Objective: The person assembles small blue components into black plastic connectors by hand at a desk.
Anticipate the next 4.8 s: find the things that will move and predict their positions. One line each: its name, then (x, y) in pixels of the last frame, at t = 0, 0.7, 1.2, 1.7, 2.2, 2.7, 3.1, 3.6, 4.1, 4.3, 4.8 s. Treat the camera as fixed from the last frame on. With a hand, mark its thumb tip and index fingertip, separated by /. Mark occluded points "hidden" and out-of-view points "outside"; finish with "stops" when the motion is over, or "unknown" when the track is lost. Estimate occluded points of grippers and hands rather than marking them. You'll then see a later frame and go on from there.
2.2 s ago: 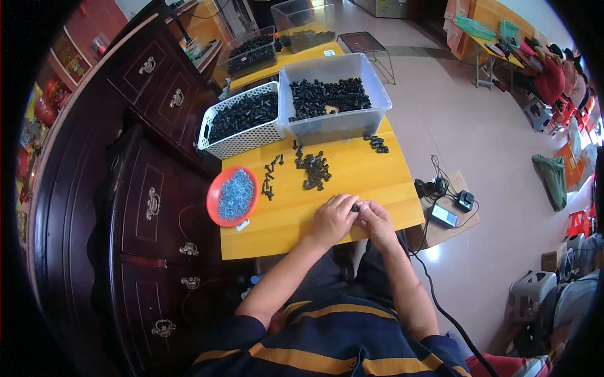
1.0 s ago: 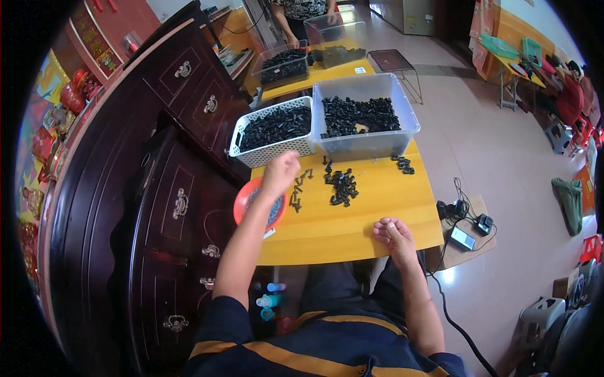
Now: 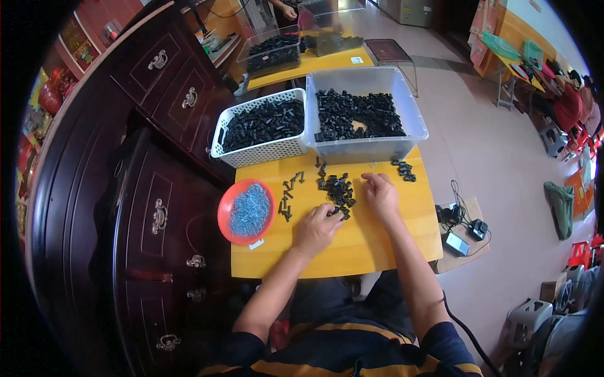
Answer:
black plastic connector: (335, 212) (316, 208) (350, 245) (348, 254) (355, 259) (361, 260) (364, 261) (375, 251) (369, 249) (368, 243) (367, 241)
small black plastic cap: hidden (326, 221) (326, 221) (326, 221) (326, 221) (326, 221) (326, 221) (326, 221) (327, 218) (328, 225) (356, 238)
left hand: (340, 224)/(341, 216) (316, 211)/(317, 206) (344, 246)/(352, 241) (355, 257)/(354, 250) (357, 263)/(358, 255) (363, 263)/(360, 259) (366, 263)/(364, 258) (346, 246)/(346, 233) (326, 221)/(327, 214) (328, 225)/(328, 221) (352, 239)/(356, 232)
right hand: (366, 185)/(366, 180) (372, 206)/(373, 205) (365, 248)/(365, 246) (368, 257)/(369, 255) (366, 260)/(366, 258) (368, 261)/(369, 258) (370, 261)/(370, 257) (382, 246)/(375, 250) (374, 246)/(365, 248) (372, 244)/(364, 242) (371, 242)/(367, 241)

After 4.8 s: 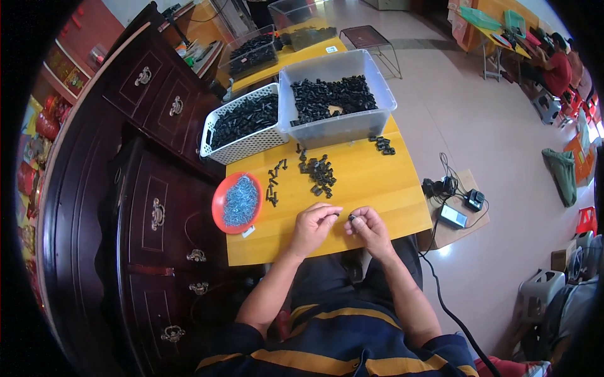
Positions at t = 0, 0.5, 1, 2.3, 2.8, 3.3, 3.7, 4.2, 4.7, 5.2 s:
black plastic connector: (351, 218) (347, 222) (347, 223) (355, 217) (277, 180) hidden hidden hidden hidden hidden
left hand: (335, 216)/(338, 208) (339, 222)/(343, 218) (341, 224)/(343, 221) (356, 222)/(357, 210) (282, 185)/(278, 176) (246, 134)/(247, 128) (342, 168)/(340, 152) (351, 155)/(348, 150) (378, 163)/(375, 154) (363, 184)/(364, 181)
right hand: (356, 218)/(352, 217) (352, 221)/(348, 220) (350, 223)/(348, 222) (363, 217)/(358, 216) (368, 212)/(366, 213) stops

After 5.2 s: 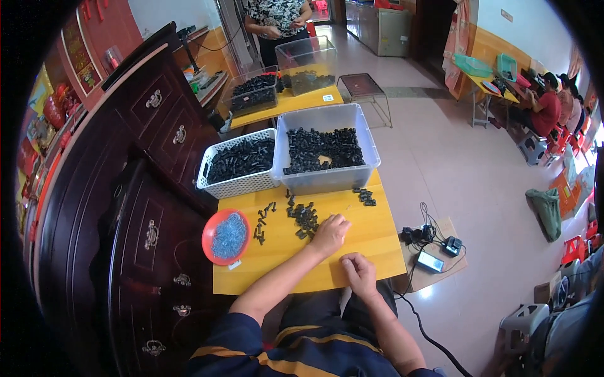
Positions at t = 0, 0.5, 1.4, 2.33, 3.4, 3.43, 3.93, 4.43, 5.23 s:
black plastic connector: hidden hidden hidden (305, 237) (327, 249) (328, 249) (332, 252) (327, 255) (327, 255)
left hand: (344, 231)/(346, 228) (317, 218)/(317, 212) (324, 210)/(321, 209) (286, 241)/(285, 238) (318, 253)/(320, 251) (319, 253)/(321, 251) (323, 253)/(326, 251) (322, 255)/(324, 253) (308, 249)/(306, 241)
right hand: (346, 261)/(345, 260) (348, 258)/(347, 257) (351, 257)/(350, 258) (307, 240)/(308, 236) (327, 253)/(327, 244) (327, 252)/(327, 244) (335, 255)/(331, 253) (328, 258)/(327, 254) (328, 260)/(325, 257)

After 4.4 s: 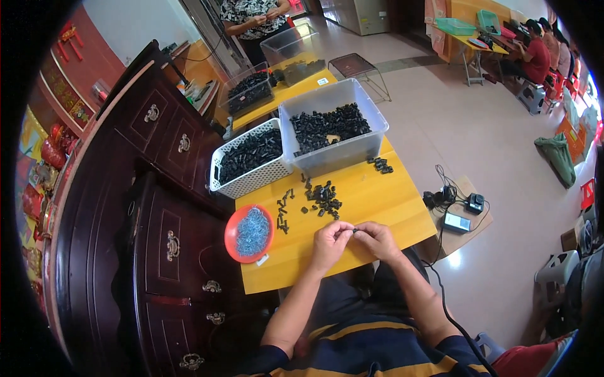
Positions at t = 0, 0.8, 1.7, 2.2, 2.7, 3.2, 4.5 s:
left hand: (350, 231)/(351, 229) (335, 229)/(331, 222) (333, 229)/(332, 225) (340, 229)/(342, 229) (345, 234)/(346, 231) (347, 235)/(348, 234) (362, 225)/(361, 214)
right hand: (357, 234)/(355, 230) (357, 235)/(353, 233) (359, 231)/(355, 229) (358, 232)/(355, 230) (357, 234)/(353, 230) (356, 237)/(352, 233) (366, 221)/(363, 222)

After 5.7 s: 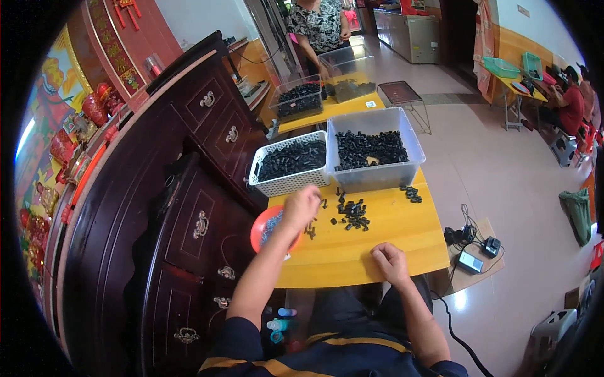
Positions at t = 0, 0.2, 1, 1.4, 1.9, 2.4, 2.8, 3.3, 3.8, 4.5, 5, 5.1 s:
black plastic connector: hidden hidden (348, 228) (373, 249) (390, 243) (383, 244) (384, 244) (381, 246) (373, 256) stops
left hand: (318, 202)/(319, 197) (307, 185)/(307, 176) (350, 232)/(350, 226) (372, 250)/(375, 252) (387, 230)/(386, 231) (393, 206)/(392, 202) (378, 224)/(378, 223) (375, 246)/(376, 244) (370, 254)/(370, 250) stops
right hand: (376, 253)/(375, 253) (376, 253)/(376, 253) (375, 254)/(375, 253) (376, 253)/(379, 246) (390, 244)/(391, 239) (383, 248)/(383, 241) (385, 247)/(384, 241) (383, 248)/(380, 244) (376, 257)/(373, 253) stops

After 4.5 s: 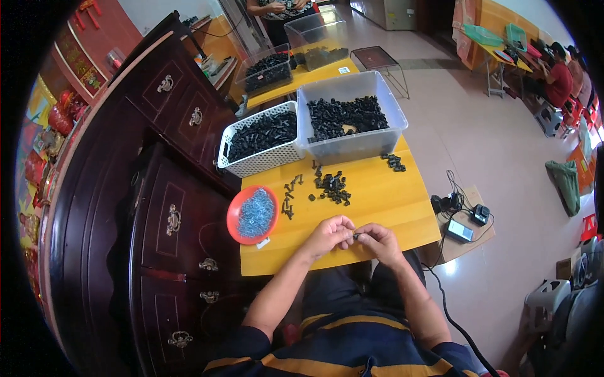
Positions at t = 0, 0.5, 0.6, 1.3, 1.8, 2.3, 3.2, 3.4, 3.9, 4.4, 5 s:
black plastic connector: (357, 236) (359, 233) (358, 234) (364, 231) (366, 228) (366, 228) (366, 228) (367, 228) (365, 229) (364, 231) (363, 233)
small black plastic cap: hidden hidden hidden (347, 203) (343, 215) (348, 230) (355, 227) (358, 229) (356, 227) (361, 230) (360, 232)
left hand: (351, 232)/(353, 229) (354, 231)/(355, 227) (355, 230)/(356, 227) (349, 209)/(348, 201) (349, 218)/(348, 214) (351, 234)/(354, 230) (354, 226)/(358, 223) (356, 228)/(361, 226) (355, 228)/(357, 223) (358, 232)/(359, 228) (358, 233)/(358, 230)
right hand: (359, 238)/(356, 235) (362, 235)/(359, 232) (362, 235)/(360, 232) (366, 232)/(364, 229) (370, 229)/(368, 226) (370, 229)/(369, 227) (370, 230)/(368, 227) (370, 229)/(368, 226) (369, 230)/(367, 227) (368, 231)/(366, 229) (365, 233)/(364, 231)

